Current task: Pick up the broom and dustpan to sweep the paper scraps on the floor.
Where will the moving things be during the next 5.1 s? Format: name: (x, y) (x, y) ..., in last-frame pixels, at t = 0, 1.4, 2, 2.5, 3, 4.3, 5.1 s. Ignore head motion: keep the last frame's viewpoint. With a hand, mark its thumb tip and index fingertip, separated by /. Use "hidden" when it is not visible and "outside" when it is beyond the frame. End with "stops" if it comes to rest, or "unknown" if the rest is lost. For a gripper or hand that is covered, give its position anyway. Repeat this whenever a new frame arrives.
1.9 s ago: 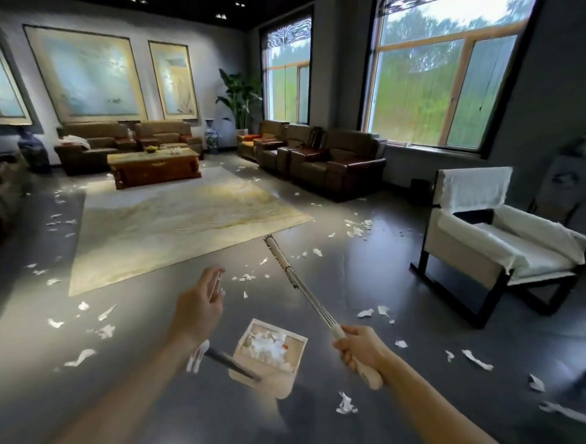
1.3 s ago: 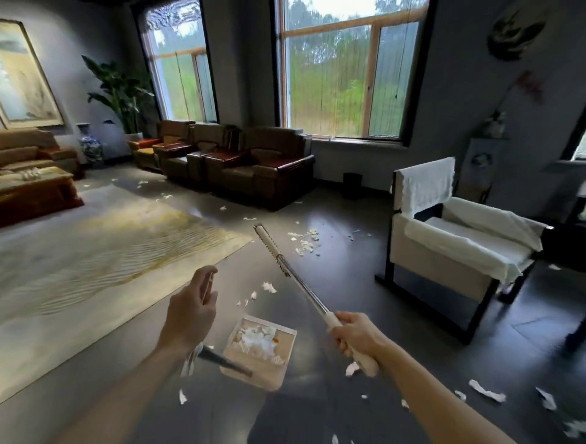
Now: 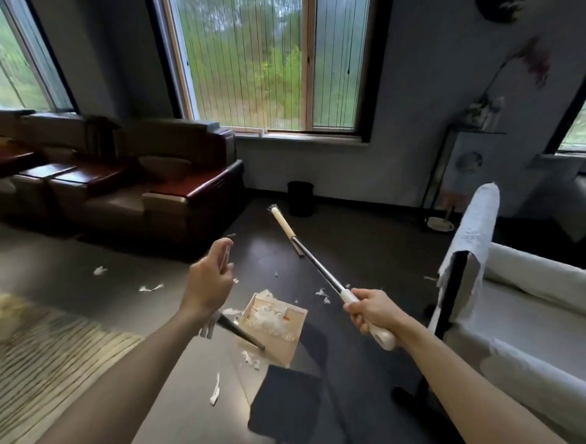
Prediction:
broom with metal pole and white grip: (320, 267) (294, 146) (292, 140) (309, 135) (313, 132) (309, 134) (314, 136)
beige long-handled dustpan: (271, 330) (273, 154) (264, 129) (283, 127) (290, 133) (287, 131) (292, 136)
heap of white paper scraps: (270, 320) (274, 153) (266, 129) (279, 132) (291, 135) (292, 139) hidden
left hand: (233, 264)/(232, 242) (260, 135)/(261, 128) (259, 118)/(261, 113) (280, 133)/(289, 130) (292, 145)/(295, 140) (291, 151)/(296, 143) (292, 154)/(297, 148)
right hand: (345, 308)/(341, 304) (299, 155)/(300, 155) (294, 148)/(296, 147) (311, 142)/(312, 139) (314, 138)/(316, 137) (309, 141)/(311, 140) (312, 141)/(318, 143)

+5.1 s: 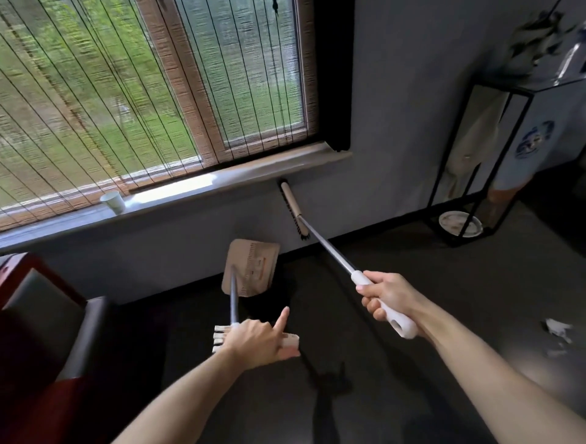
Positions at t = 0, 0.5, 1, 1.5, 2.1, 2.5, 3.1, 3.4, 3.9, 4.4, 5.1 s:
broom with metal pole and white grip: (334, 253) (348, 244) (422, 291) outside hidden hidden hidden hidden hidden hidden hidden
beige long-handled dustpan: (250, 268) (250, 263) (328, 393) outside hidden hidden hidden hidden hidden hidden hidden
left hand: (297, 352)/(288, 301) (296, 219)/(273, 191) (337, 256)/(349, 228) outside unknown
right hand: (356, 290)/(358, 272) (368, 280)/(368, 266) (442, 355)/(454, 332) outside unknown

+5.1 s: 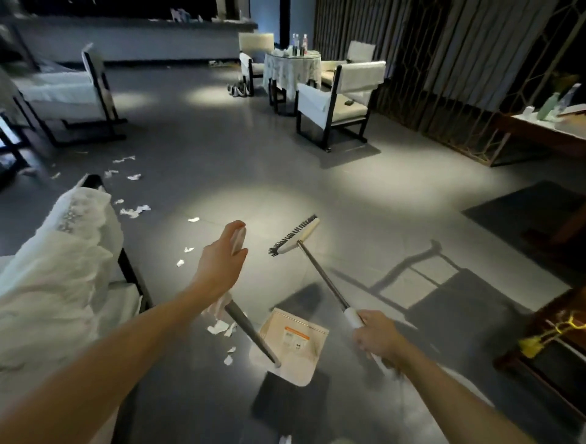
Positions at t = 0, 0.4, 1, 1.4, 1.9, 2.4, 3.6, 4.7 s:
broom with metal pole and white grip: (326, 278) (291, 176) (228, 118) (205, 99) (174, 84) (150, 83) (120, 83) (131, 85)
beige long-handled dustpan: (289, 347) (275, 204) (223, 139) (202, 117) (178, 98) (147, 82) (126, 78) (130, 88)
left hand: (243, 245)/(243, 225) (247, 159)/(243, 147) (195, 112)/(190, 103) (177, 94)/(173, 86) (150, 80)/(144, 75) (127, 69)/(122, 64) (112, 77)/(106, 72) (112, 85)/(106, 83)
right hand: (359, 332)/(359, 335) (317, 199)/(314, 198) (249, 131)/(247, 128) (223, 109)/(222, 107) (194, 89)/(191, 91) (168, 86)/(170, 87) (133, 82)/(131, 85) (139, 80)/(138, 87)

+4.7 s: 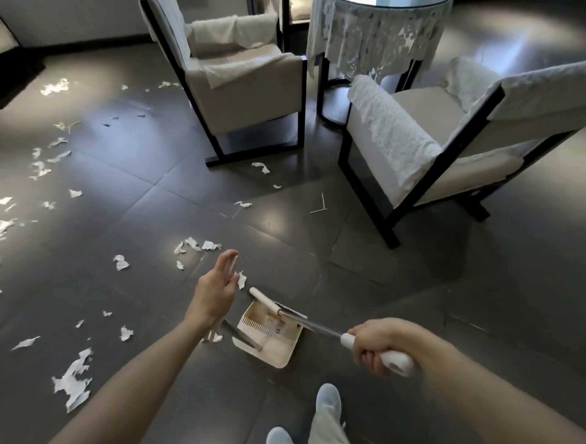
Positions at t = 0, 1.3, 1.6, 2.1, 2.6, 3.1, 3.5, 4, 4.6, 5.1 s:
broom with metal pole and white grip: (314, 326) (347, 156) (340, 163) (320, 123) (287, 102) (278, 115) (271, 102) (275, 107) (264, 124) (255, 130)
beige long-handled dustpan: (269, 335) (314, 173) (317, 161) (299, 153) (266, 133) (261, 129) (259, 133) (252, 132) (255, 144) (265, 158)
twisted white paper scrap: (261, 168) (261, 168) (261, 168) (261, 168) (261, 168) (249, 102) (247, 114) (242, 118) hidden hidden
small white paper scrap: (244, 204) (244, 204) (244, 204) (244, 204) (244, 204) (249, 118) hidden hidden hidden hidden
left hand: (238, 275)/(236, 254) (288, 150)/(285, 135) (298, 142)/(295, 128) (273, 134)/(270, 120) (239, 127)/(231, 119) (229, 121)/(220, 112) (230, 123)/(222, 114) (224, 123)/(215, 113) (222, 123)/(213, 114) (232, 160)/(221, 140)
right hand: (358, 355)/(344, 343) (368, 169)/(363, 171) (367, 174)/(357, 175) (345, 131)/(334, 129) (306, 105)/(302, 110) (303, 111)/(294, 119) (296, 97)/(285, 104) (293, 109)/(290, 113) (287, 120)/(279, 128) (282, 128)/(278, 139)

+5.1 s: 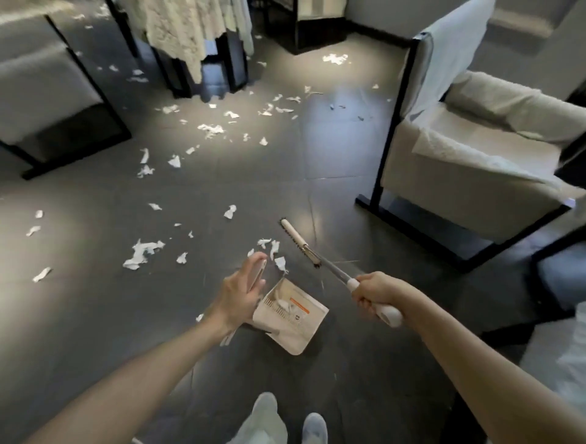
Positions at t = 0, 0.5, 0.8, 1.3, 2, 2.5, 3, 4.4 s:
broom with metal pole and white grip: (332, 268) (285, 313) (264, 359) (219, 374) (144, 402) (168, 324) (246, 213) (180, 171)
beige long-handled dustpan: (291, 317) (212, 423) (205, 418) outside outside (103, 392) (155, 272) (85, 252)
left hand: (263, 281)/(268, 257) (166, 399)/(163, 371) (168, 371)/(161, 345) (115, 415)/(109, 385) (9, 443)/outside (49, 364)/(40, 340) (120, 257)/(114, 235) (21, 248)/(16, 235)
right hand: (360, 301)/(350, 301) (306, 335)/(306, 339) (300, 387)/(297, 385) (259, 396)/(259, 380) (181, 428)/(183, 432) (209, 356)/(204, 334) (265, 235)/(264, 237) (200, 185)/(197, 187)

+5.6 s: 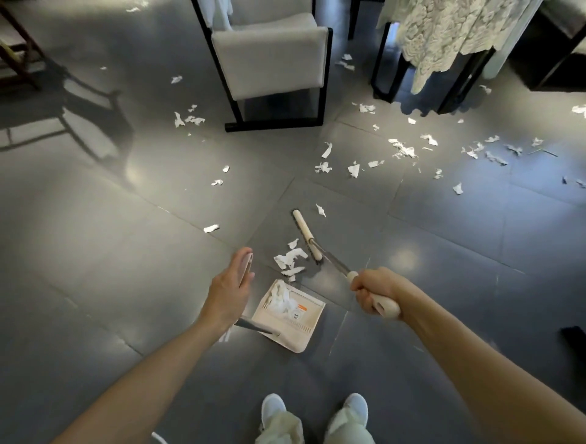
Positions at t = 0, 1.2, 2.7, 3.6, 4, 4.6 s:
broom with metal pole and white grip: (336, 263) (287, 251) (244, 233) (179, 155) (194, 121) (167, 141)
beige long-handled dustpan: (287, 317) (245, 268) (206, 228) (124, 196) (131, 159) (128, 159)
large ragged white paper scrap: (290, 260) (248, 258) hidden hidden hidden hidden
left hand: (251, 271)/(250, 251) (217, 230)/(216, 213) (194, 182)/(198, 168) (94, 171)/(93, 157) (109, 149)/(106, 134) (106, 136)/(103, 122)
right hand: (355, 291)/(351, 289) (332, 279)/(315, 266) (259, 266)/(257, 266) (194, 175)/(188, 175) (205, 135)/(206, 136) (191, 148)/(189, 151)

